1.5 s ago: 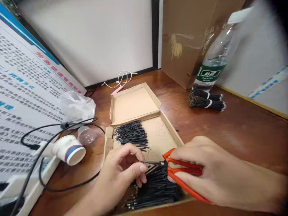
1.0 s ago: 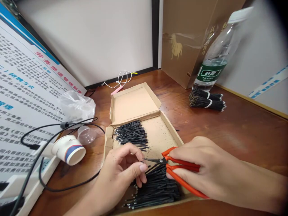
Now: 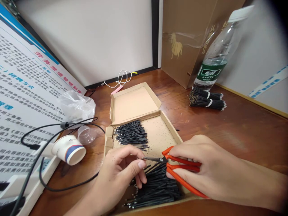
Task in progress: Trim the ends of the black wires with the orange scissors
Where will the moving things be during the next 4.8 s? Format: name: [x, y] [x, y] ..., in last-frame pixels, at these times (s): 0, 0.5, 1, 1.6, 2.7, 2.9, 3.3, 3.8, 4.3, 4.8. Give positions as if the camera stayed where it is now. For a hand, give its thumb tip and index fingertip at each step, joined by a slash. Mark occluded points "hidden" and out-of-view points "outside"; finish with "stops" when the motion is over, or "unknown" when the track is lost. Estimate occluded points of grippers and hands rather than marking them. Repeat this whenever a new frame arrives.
orange-handled scissors: [179, 166] [179, 165] [179, 165] [178, 164] [177, 159] stops
short black wire: [143, 160] [144, 160] [144, 160] [144, 160] [138, 149] [139, 147] [139, 147] hidden hidden hidden
short black wire: hidden hidden hidden hidden hidden hidden [139, 157] [141, 156] [142, 155] [144, 153]
short black wire: hidden hidden hidden hidden [142, 171] [142, 171] [142, 171] [142, 171] [148, 167] [146, 166]
left hand: [146, 159]/[144, 165] [146, 159]/[146, 167] [146, 159]/[148, 168] [146, 157]/[148, 168] [137, 156]/[145, 160] [138, 156]/[143, 164] [137, 155]/[143, 160] [135, 156]/[146, 162] [143, 163]/[146, 168] [138, 163]/[144, 173]
right hand: [171, 164]/[191, 177] [173, 162]/[191, 176] [172, 161]/[191, 175] [171, 161]/[189, 175] [169, 156]/[181, 167] [170, 154]/[181, 166] [169, 154]/[181, 165] [169, 154]/[180, 164] [169, 154]/[185, 167] [169, 154]/[180, 164]

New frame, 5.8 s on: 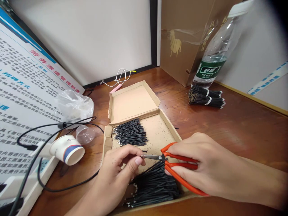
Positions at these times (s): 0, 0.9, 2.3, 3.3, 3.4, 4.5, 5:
orange-handled scissors: [177, 164] [177, 164] [172, 138] [171, 142] [173, 149] [178, 162] [179, 161]
short black wire: hidden hidden [145, 152] [142, 152] [143, 155] stops
left hand: [141, 157]/[144, 163] [141, 157]/[142, 163] [146, 165]/[148, 172] [141, 156]/[145, 156] [141, 154]/[146, 154] [140, 158]/[149, 166] [140, 158]/[148, 164]
right hand: [169, 159]/[186, 173] [169, 160]/[189, 172] [163, 139]/[173, 146] [164, 144]/[171, 148] [164, 152]/[173, 154] [166, 162]/[182, 168] [167, 161]/[179, 168]

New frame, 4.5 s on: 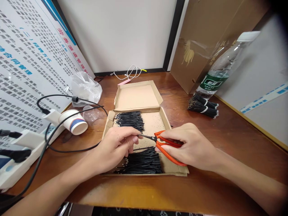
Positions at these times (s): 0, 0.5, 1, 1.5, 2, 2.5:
orange-handled scissors: [166, 145] [167, 145] [166, 135] [171, 116] [174, 118] [175, 120]
left hand: [136, 136]/[141, 144] [136, 137]/[141, 143] [137, 137]/[139, 141] [131, 134]/[139, 131] [130, 129]/[135, 131] [135, 136]/[139, 140]
right hand: [156, 143]/[168, 151] [158, 142]/[166, 150] [159, 133]/[163, 141] [168, 116]/[169, 121] [173, 119]/[169, 120] [174, 120]/[171, 121]

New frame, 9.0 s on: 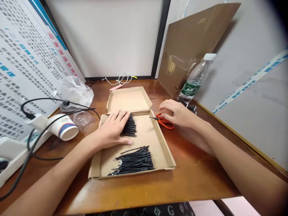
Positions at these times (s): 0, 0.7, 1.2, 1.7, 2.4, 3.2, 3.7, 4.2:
orange-handled scissors: [163, 121] [162, 120] [163, 120] [164, 114] [165, 121] [157, 136] stops
short black wire: hidden hidden hidden hidden [138, 137] [135, 129] stops
left hand: [132, 141]/[129, 114] [133, 123]/[133, 112] [135, 128]/[133, 112] [133, 131]/[135, 128] [137, 138]/[135, 142] [137, 130]/[138, 136] stops
right hand: [159, 112]/[157, 106] [159, 124]/[157, 120] [161, 121]/[160, 121] [167, 118]/[164, 118] [158, 122]/[162, 125] [153, 133]/[160, 141] [154, 132]/[156, 138] [155, 133]/[158, 141]

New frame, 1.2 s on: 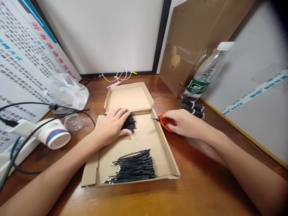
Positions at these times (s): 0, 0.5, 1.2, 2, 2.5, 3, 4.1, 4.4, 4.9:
orange-handled scissors: [165, 122] [167, 117] [169, 127] [160, 147] [160, 145] [161, 147] stops
short black wire: hidden hidden [137, 145] [134, 137] stops
left hand: [134, 133]/[132, 114] [132, 137]/[134, 133] [135, 146]/[133, 152] [136, 138]/[137, 145] [134, 137]/[137, 142] [135, 138]/[137, 146] [135, 138]/[136, 144] [135, 138]/[136, 144] [135, 137]/[134, 142]
right hand: [163, 124]/[162, 123] [170, 121]/[167, 121] [160, 128]/[165, 132] [154, 143]/[163, 152] [156, 141]/[159, 148] [157, 142]/[161, 152] [156, 143]/[167, 154] [156, 144]/[170, 155] [155, 145]/[170, 156]

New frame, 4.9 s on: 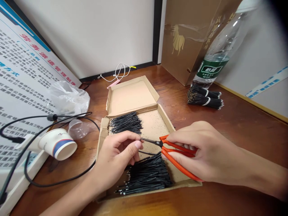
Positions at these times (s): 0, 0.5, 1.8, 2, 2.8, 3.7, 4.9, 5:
orange-handled scissors: [174, 151] [174, 150] [170, 142] [178, 145] [184, 123] [172, 148] [172, 147] [173, 144]
short black wire: [145, 153] [145, 153] [145, 153] [141, 140] [125, 128] [138, 141] [139, 142] [136, 141]
left hand: [141, 141]/[142, 145] [142, 141]/[143, 147] [136, 149]/[135, 158] [133, 142]/[134, 149] [129, 132]/[129, 134] [138, 143]/[143, 148] [138, 142]/[143, 150] [135, 139]/[139, 144]
right hand: [166, 147]/[187, 160] [167, 147]/[179, 158] [168, 139]/[180, 148] [164, 143]/[175, 150] [179, 126]/[177, 126] [164, 148]/[179, 152] [167, 142]/[173, 150] [167, 139]/[170, 145]

